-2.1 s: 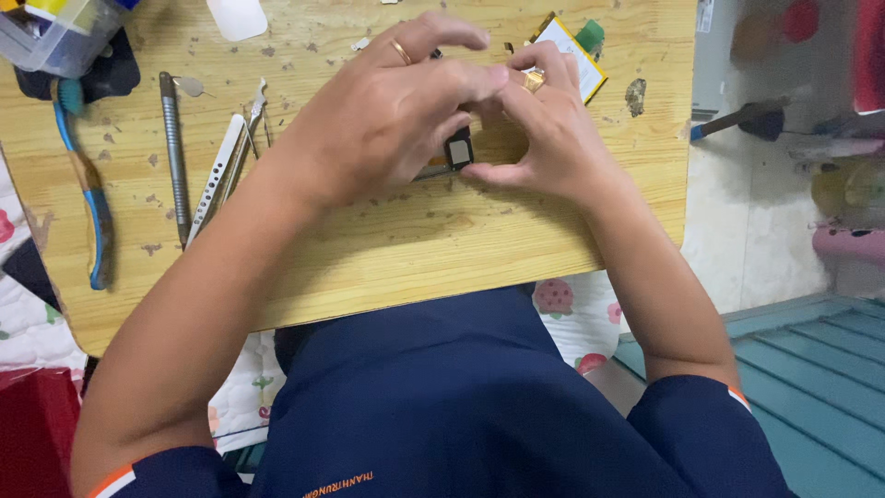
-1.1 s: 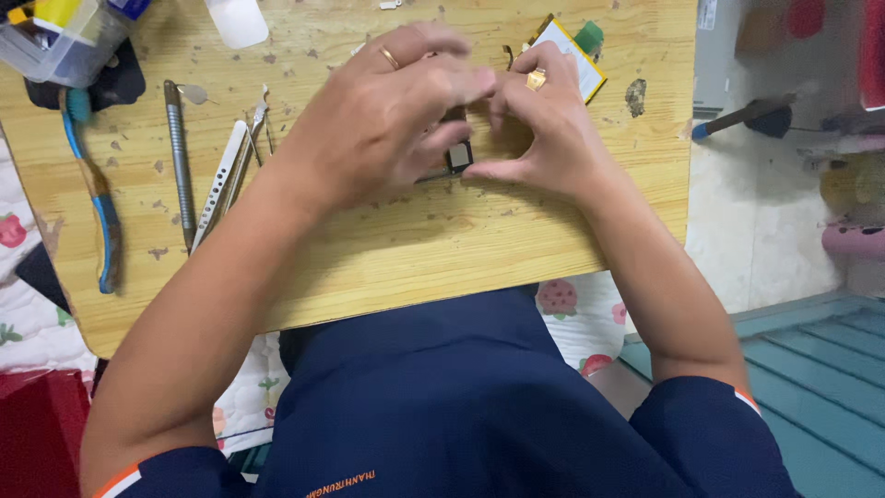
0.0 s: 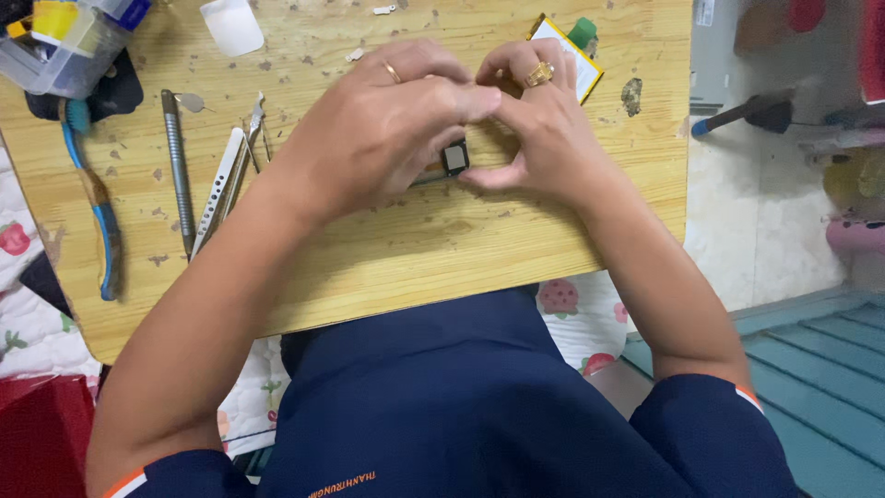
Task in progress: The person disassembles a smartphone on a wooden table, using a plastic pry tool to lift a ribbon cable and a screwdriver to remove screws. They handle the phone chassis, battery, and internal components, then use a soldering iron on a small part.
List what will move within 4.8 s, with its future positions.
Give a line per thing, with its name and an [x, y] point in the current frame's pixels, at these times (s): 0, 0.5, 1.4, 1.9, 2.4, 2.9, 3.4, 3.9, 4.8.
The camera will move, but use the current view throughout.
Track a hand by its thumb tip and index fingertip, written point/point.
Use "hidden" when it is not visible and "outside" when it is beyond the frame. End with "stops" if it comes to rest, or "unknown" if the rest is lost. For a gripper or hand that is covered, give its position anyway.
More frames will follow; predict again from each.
opened smartphone chassis: [412, 160] [412, 161] [410, 161] [386, 154] stops
left hand: [462, 113]/[485, 94] [458, 119]/[484, 90] [458, 113]/[479, 67] [414, 27]/outside [391, 8]/[378, 11] [383, 6]/outside [472, 134]/[488, 108] [467, 138]/[498, 116] [499, 118]/[514, 126]
right hand: [453, 176]/[472, 106] [454, 174]/[474, 102] [453, 174]/[459, 100] [449, 179]/[452, 90] [450, 178]/[448, 92] [448, 182]/[451, 94] [457, 172]/[464, 105] stops

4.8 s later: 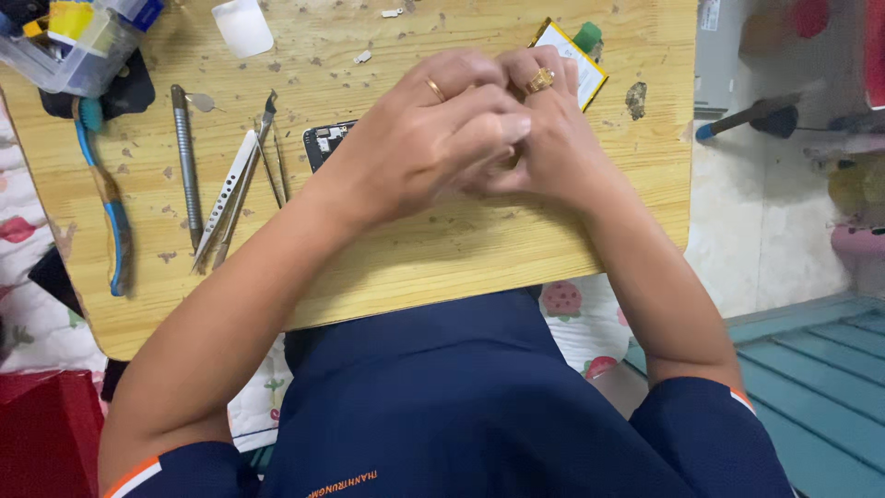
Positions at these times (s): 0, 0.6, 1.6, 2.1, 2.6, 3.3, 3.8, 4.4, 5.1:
left hand: [501, 122]/[516, 130] [498, 117]/[499, 133] [497, 120]/[503, 95] [389, 2]/[383, 4] [390, 9]/[380, 9] [477, 165]/[510, 146] [475, 173]/[513, 161] [479, 170]/[507, 145] [456, 171]/[505, 164]
right hand: [465, 165]/[465, 110] [453, 176]/[466, 110] [457, 178]/[473, 113] [454, 181]/[452, 100] [453, 184]/[454, 100] [481, 164]/[451, 103] [481, 154]/[451, 101] [474, 162]/[451, 101] [475, 161]/[452, 104]

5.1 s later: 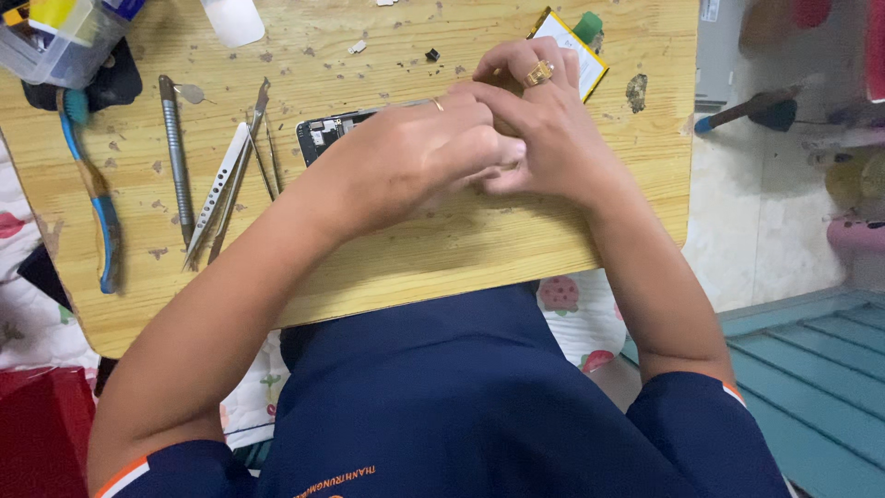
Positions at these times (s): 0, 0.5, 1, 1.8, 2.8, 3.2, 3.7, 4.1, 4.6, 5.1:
short bronze screwdriver: hidden hidden hidden hidden hidden hidden [395, 28] [381, 20] [364, 11] hidden
left hand: [455, 165]/[506, 158] [509, 138]/[512, 156] [491, 143]/[509, 141] [501, 145]/[507, 146] [490, 151]/[521, 139] [489, 142]/[513, 125] [395, 3]/outside outside outside [467, 163]/[500, 143]
right hand: [474, 155]/[451, 96] [483, 161]/[460, 106] [481, 161]/[451, 104] [482, 151]/[454, 103] [477, 159]/[460, 107] [480, 161]/[452, 103] [451, 182]/[449, 89] [454, 174]/[447, 91] [452, 176]/[447, 93] [466, 163]/[445, 98]

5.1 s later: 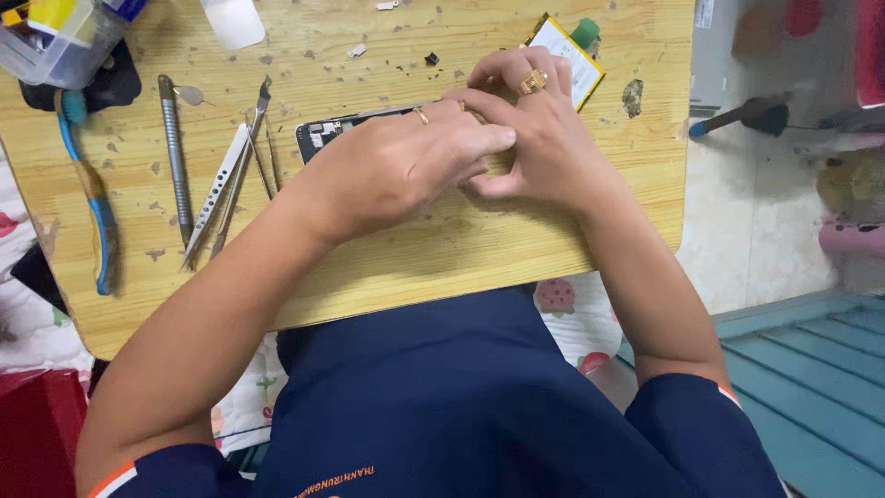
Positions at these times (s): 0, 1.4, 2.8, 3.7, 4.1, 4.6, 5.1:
left hand: [466, 164]/[499, 144] [482, 162]/[516, 153] [495, 155]/[490, 167] [487, 151]/[478, 165] [475, 142]/[481, 155] [480, 150]/[501, 151] [478, 149]/[506, 144]
right hand: [464, 164]/[444, 99] [458, 144]/[450, 108] [465, 159]/[457, 114] [457, 160]/[454, 104] [465, 161]/[446, 101] [470, 158]/[449, 102] [463, 164]/[453, 103]

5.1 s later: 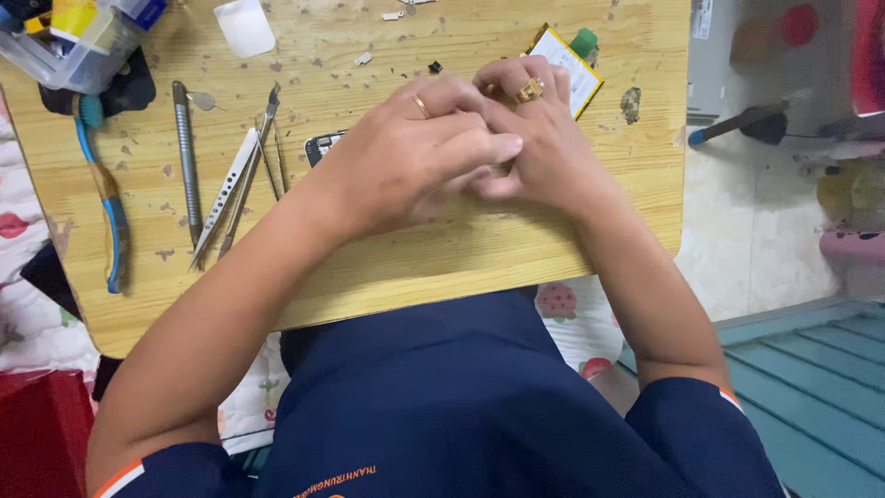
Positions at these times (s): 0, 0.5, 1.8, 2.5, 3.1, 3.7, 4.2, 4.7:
opened smartphone chassis: [390, 162] [392, 163] [393, 164] [388, 162] [413, 144] [411, 148] [459, 127] [455, 154]
short bronze screwdriver: hidden hidden hidden [200, 101] [218, 145] stops
long grey ribbed screwdriver: [187, 169] [187, 169] [187, 169] [187, 169] [187, 169] [187, 169] [186, 175] [150, 148]
left hand: [480, 155]/[507, 150] [477, 151]/[492, 118] outside [215, 102]/[182, 98] [216, 176]/[197, 175] [393, 215]/[343, 127] [218, 142]/[214, 138] [150, 154]/[130, 158]
right hand: [466, 170]/[457, 112] [457, 177]/[460, 108] [453, 197]/[454, 102] [451, 197]/[449, 107] [466, 181]/[467, 87] [472, 186]/[451, 64] [463, 87]/[465, 42] [438, 116]/[429, 67]

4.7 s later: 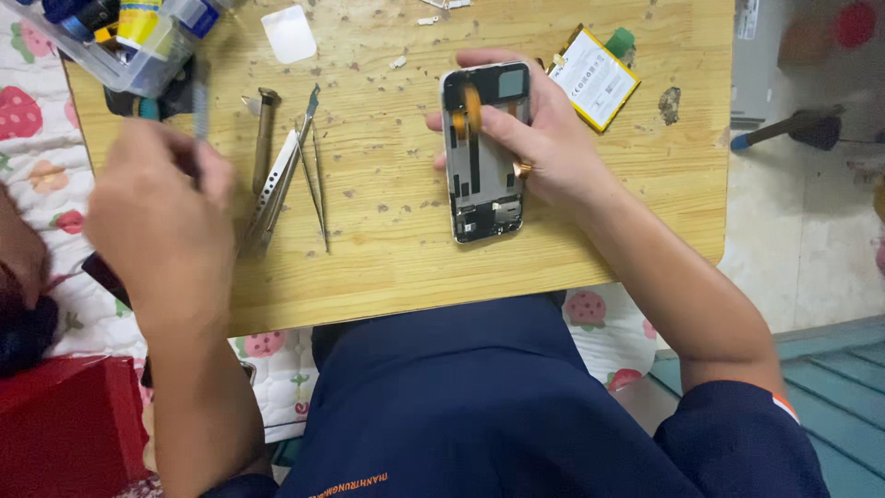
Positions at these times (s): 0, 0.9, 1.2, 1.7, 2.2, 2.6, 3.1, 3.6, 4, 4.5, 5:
opened smartphone chassis: [487, 152] [493, 181] [486, 179] [489, 181] [505, 207] [509, 210] [510, 209] [509, 211] [511, 210] [507, 207] [492, 179]
long grey ribbed screwdriver: [199, 145] [303, 161] [314, 159] [261, 137] [342, 213] [363, 228] [369, 229] [432, 255] [411, 198] [437, 56] [253, 107]
left hand: [199, 152]/[181, 155] [363, 151]/[319, 141] [369, 152]/[326, 142] [319, 127]/[282, 121] [402, 188]/[397, 192] [409, 207]/[412, 204] [412, 208]/[419, 206] [434, 234]/[451, 222] [433, 188]/[450, 177] [452, 105]/[453, 71] [352, 112]/[282, 101]
right hand: [472, 113]/[463, 66] [467, 141]/[450, 108] [458, 140]/[456, 105] [488, 139]/[441, 66] [484, 192]/[417, 136] [482, 198]/[425, 158] [485, 194]/[432, 166] [476, 188]/[426, 171] [478, 192]/[439, 173] [475, 185]/[438, 172] [477, 161]/[439, 127]

